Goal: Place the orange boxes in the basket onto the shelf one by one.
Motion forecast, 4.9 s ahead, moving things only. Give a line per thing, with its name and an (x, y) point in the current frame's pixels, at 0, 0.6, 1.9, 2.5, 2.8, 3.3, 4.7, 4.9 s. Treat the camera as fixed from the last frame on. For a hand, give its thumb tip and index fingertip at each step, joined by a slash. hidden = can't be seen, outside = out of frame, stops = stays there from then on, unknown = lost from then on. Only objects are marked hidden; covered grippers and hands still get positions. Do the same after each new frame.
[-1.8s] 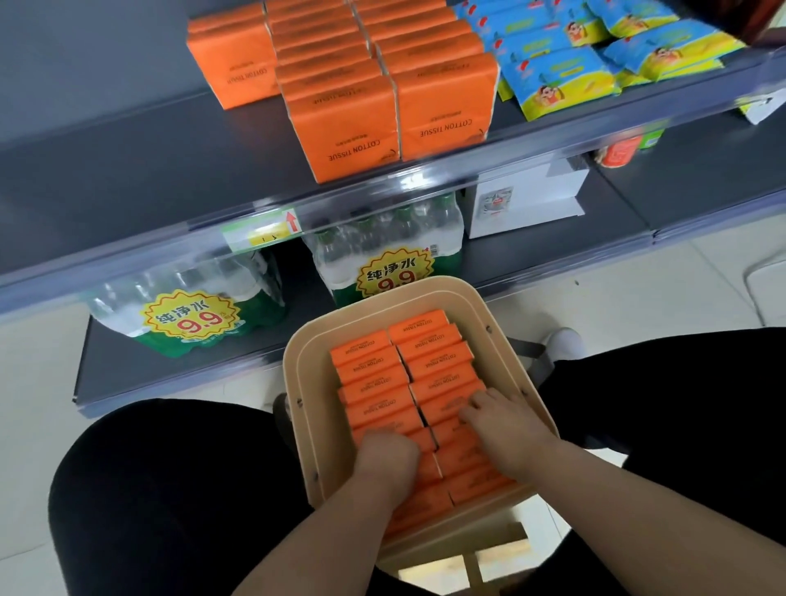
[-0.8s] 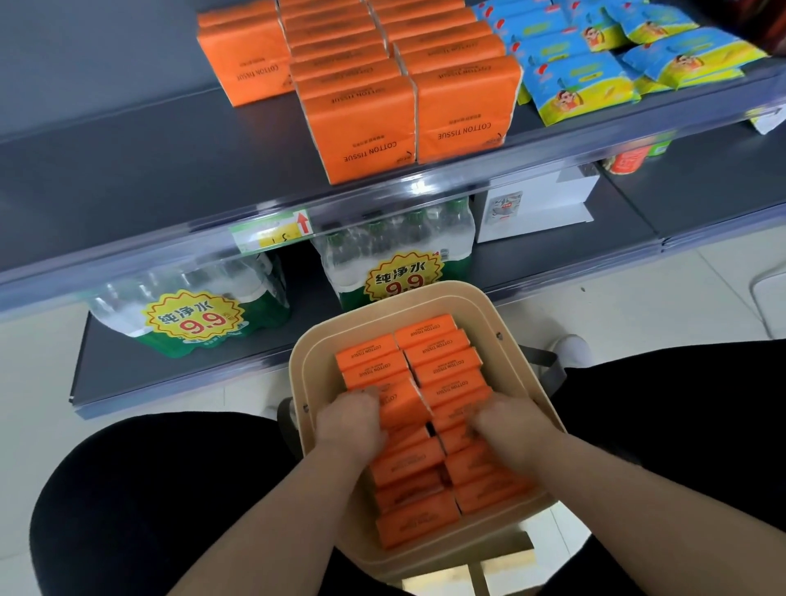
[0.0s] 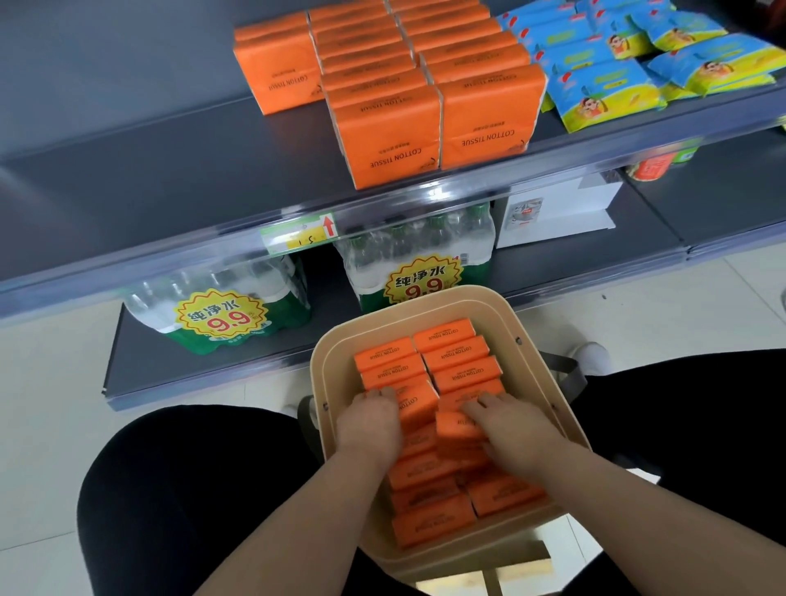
orange tissue pack: (411, 401) (323, 258) (287, 86) (270, 58) stops
orange tissue pack: (464, 430) (430, 258) (294, 169) (295, 124) (293, 118) (286, 108) (286, 96) (286, 96)
orange tissue pack: (470, 394) (470, 394) hidden hidden hidden hidden (471, 425) (473, 422)
left hand: (393, 412)/(392, 391) (290, 265)/(289, 216) (257, 68)/(271, 39) (186, 74)/(187, 46) (191, 87)/(189, 61) (194, 91)/(195, 62) (394, 420)/(400, 401) (393, 419)/(398, 398)
right hand: (482, 432)/(457, 402) (459, 265)/(423, 206) (281, 114)/(243, 89) (289, 76)/(256, 57) (295, 68)/(253, 42) (304, 77)/(248, 29) (489, 425)/(479, 425) (492, 432)/(486, 433)

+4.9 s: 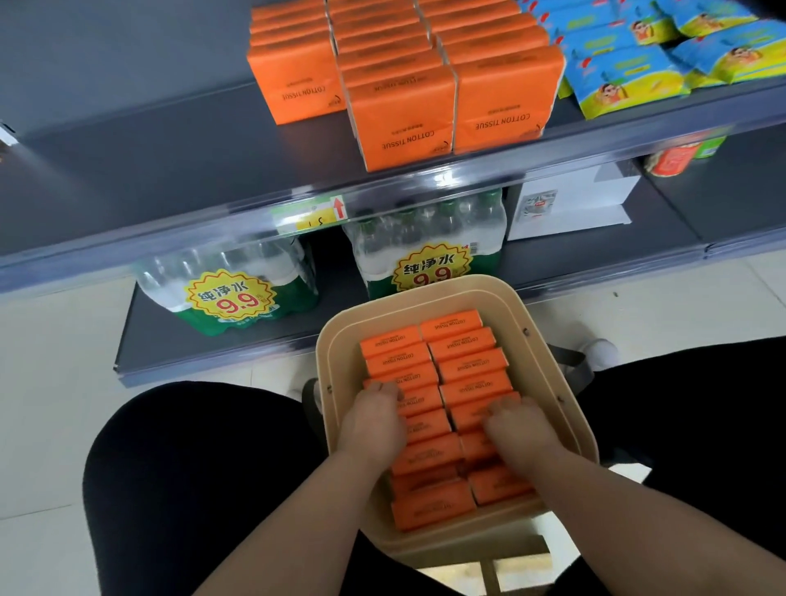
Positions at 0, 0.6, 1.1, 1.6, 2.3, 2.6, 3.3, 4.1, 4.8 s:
orange tissue pack: (427, 453) (434, 454) (444, 454) (411, 413) (306, 198) (239, 120) (313, 95) (287, 70) (287, 70)
orange tissue pack: (476, 412) (477, 400) (476, 397) (467, 384) (435, 187) (395, 30) (389, 12) (268, 98) (287, 110)
left hand: (396, 404)/(402, 385) (413, 442)/(420, 441) (429, 447)/(429, 455) (392, 423)/(386, 407) (253, 179)/(250, 155) (172, 90)/(181, 56) (270, 74)/(283, 37) (180, 111)/(176, 64) (247, 131)/(249, 112)
right hand: (496, 422)/(489, 423) (491, 408)/(480, 379) (496, 391)/(475, 360) (489, 377)/(470, 345) (468, 181)/(436, 122) (438, 13)/outside outside (292, 72)/(241, 36) (315, 91)/(271, 43)

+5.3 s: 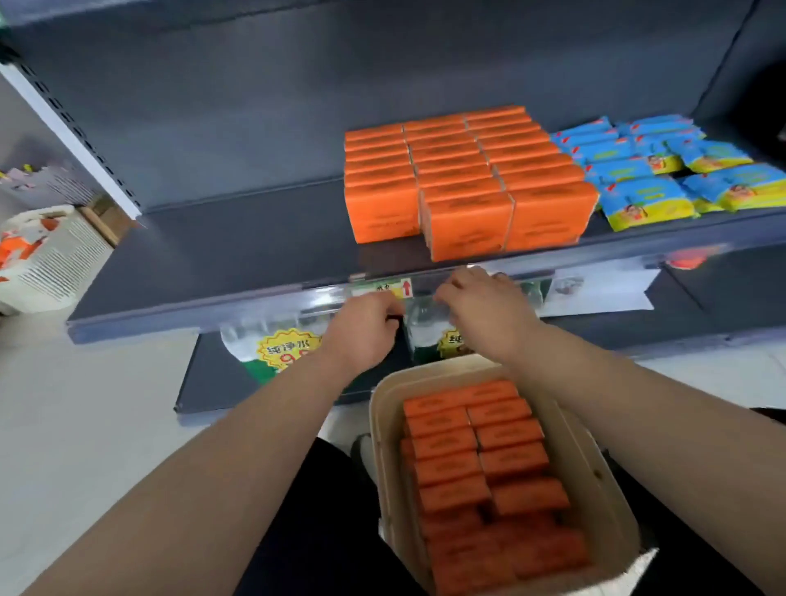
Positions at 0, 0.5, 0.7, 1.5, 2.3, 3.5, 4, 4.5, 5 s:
orange tissue pack: (453, 495) (453, 495) (474, 490) (472, 491) (466, 469) (399, 228) (377, 209) stops
orange tissue pack: (528, 496) (528, 496) (541, 488) (534, 452) (521, 443) (481, 286) (377, 247) stops
left hand: (387, 320)/(401, 310) (470, 492)/(473, 483) (466, 485)/(471, 481) (452, 486)/(456, 483) (454, 481)/(458, 458) (370, 214)/(383, 187) (301, 228)/(306, 190) (334, 230)/(338, 205) (344, 244)/(346, 209)
right hand: (459, 311)/(441, 293) (559, 476)/(540, 466) (544, 477)/(529, 467) (542, 473)/(526, 444) (536, 445)/(515, 416) (498, 288)/(480, 253) (404, 240)/(379, 205) (400, 227)/(369, 202) (410, 232)/(372, 190)

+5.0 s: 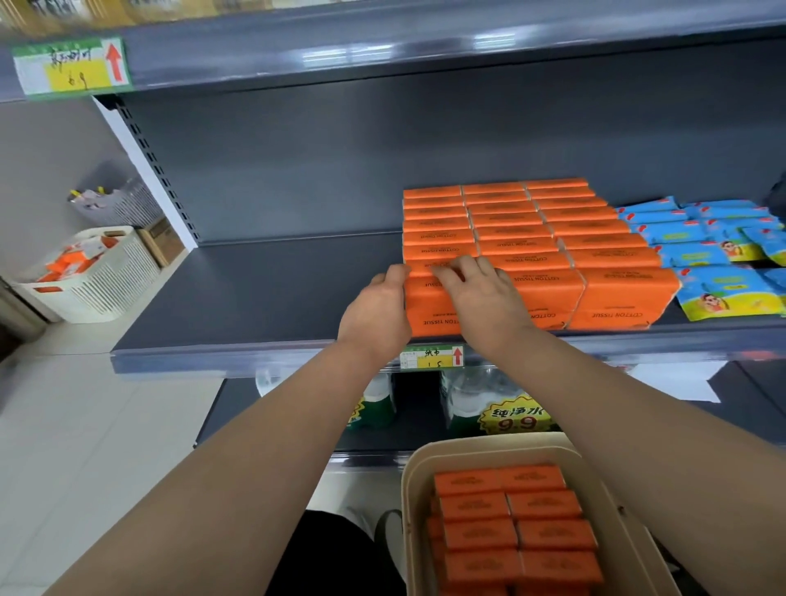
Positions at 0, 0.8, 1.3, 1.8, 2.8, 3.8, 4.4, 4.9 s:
orange tissue pack: (483, 566) (483, 566) (493, 566) (493, 567) (483, 540) (364, 269) (376, 214) (385, 214)
orange tissue pack: (560, 566) (560, 566) (548, 572) (552, 581) (533, 487) (457, 238) (450, 198) (444, 188)
left hand: (402, 307)/(408, 271) (495, 574)/(503, 551) (485, 568)/(485, 551) (486, 582)/(488, 569) (471, 543)/(466, 516) (336, 277)/(331, 258) (357, 206)/(360, 190) (358, 202)/(369, 180)
right hand: (472, 301)/(436, 255) (591, 562)/(576, 539) (574, 571)/(554, 548) (582, 583)/(563, 557) (546, 504)/(543, 470) (483, 260)/(479, 211) (476, 182)/(453, 155) (471, 171)/(443, 142)

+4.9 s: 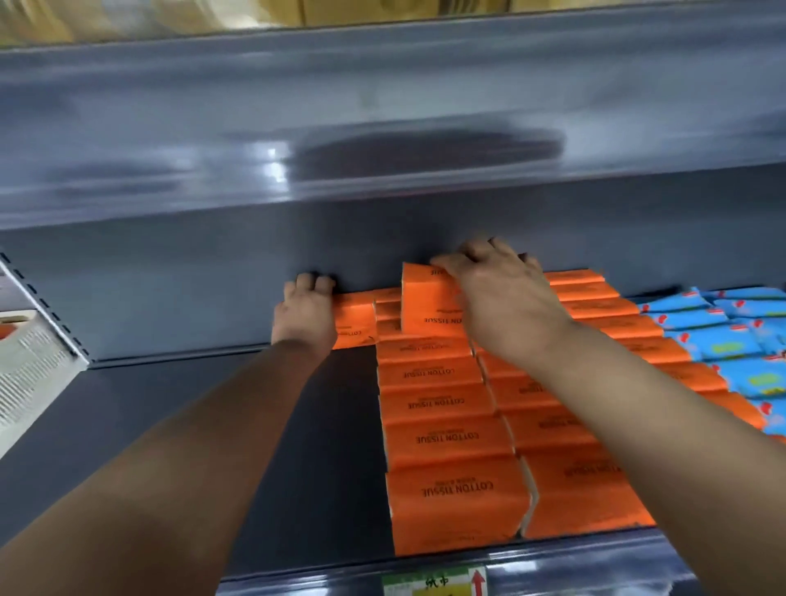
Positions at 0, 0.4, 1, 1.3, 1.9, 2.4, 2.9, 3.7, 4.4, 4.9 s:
orange tissue pack: (351, 320) (331, 303) stops
orange tissue pack: (432, 300) (311, 309) (338, 339) (337, 340) (337, 331) stops
left hand: (313, 312)/(327, 279) (218, 336)/(231, 301) (280, 358)/(299, 312) (263, 364)/(280, 328) outside outside outside outside outside outside
right hand: (474, 289)/(430, 246) (314, 299)/(292, 268) (344, 331)/(319, 297) (362, 342)/(331, 298) outside outside outside outside outside outside

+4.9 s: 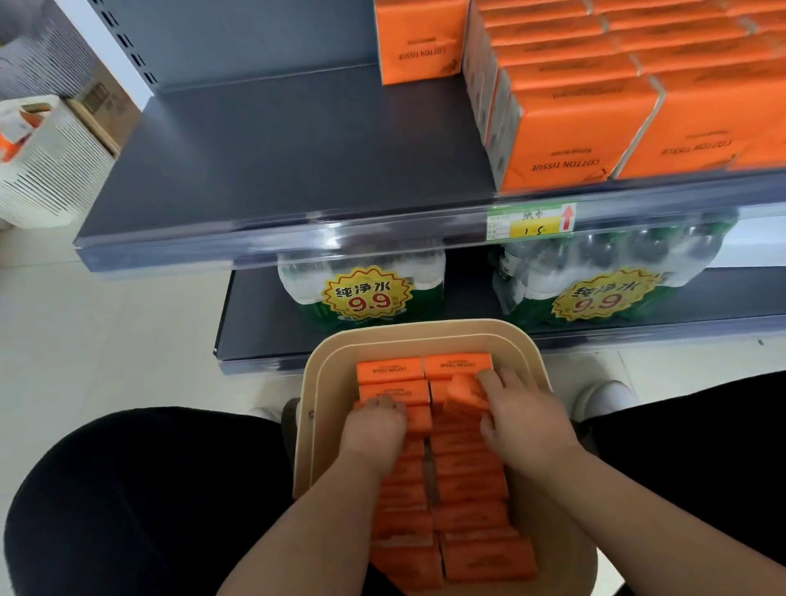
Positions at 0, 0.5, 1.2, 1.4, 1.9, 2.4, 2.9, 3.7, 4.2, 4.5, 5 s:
orange tissue pack: (411, 419) (414, 426) (342, 194) (296, 141) (389, 39) (443, 31) (423, 15) stops
orange tissue pack: (469, 397) (469, 396) (562, 196) (487, 121) outside outside outside (406, 59) (424, 69) stops
left hand: (386, 416)/(395, 402) (392, 431)/(397, 405) (299, 178)/(300, 137) (258, 131)/(269, 100) (346, 36)/(357, 16) (408, 14)/outside (325, 25)/outside (372, 71)/(371, 49) (349, 85)/(360, 45) (377, 237)/(390, 200) (389, 427)/(390, 407)
right hand: (483, 405)/(476, 374) (487, 395)/(476, 364) (543, 186)/(502, 102) (485, 131)/(447, 52) outside outside outside (448, 47)/outside (464, 104)/(435, 50) (468, 262)/(437, 218) (480, 408)/(470, 383)

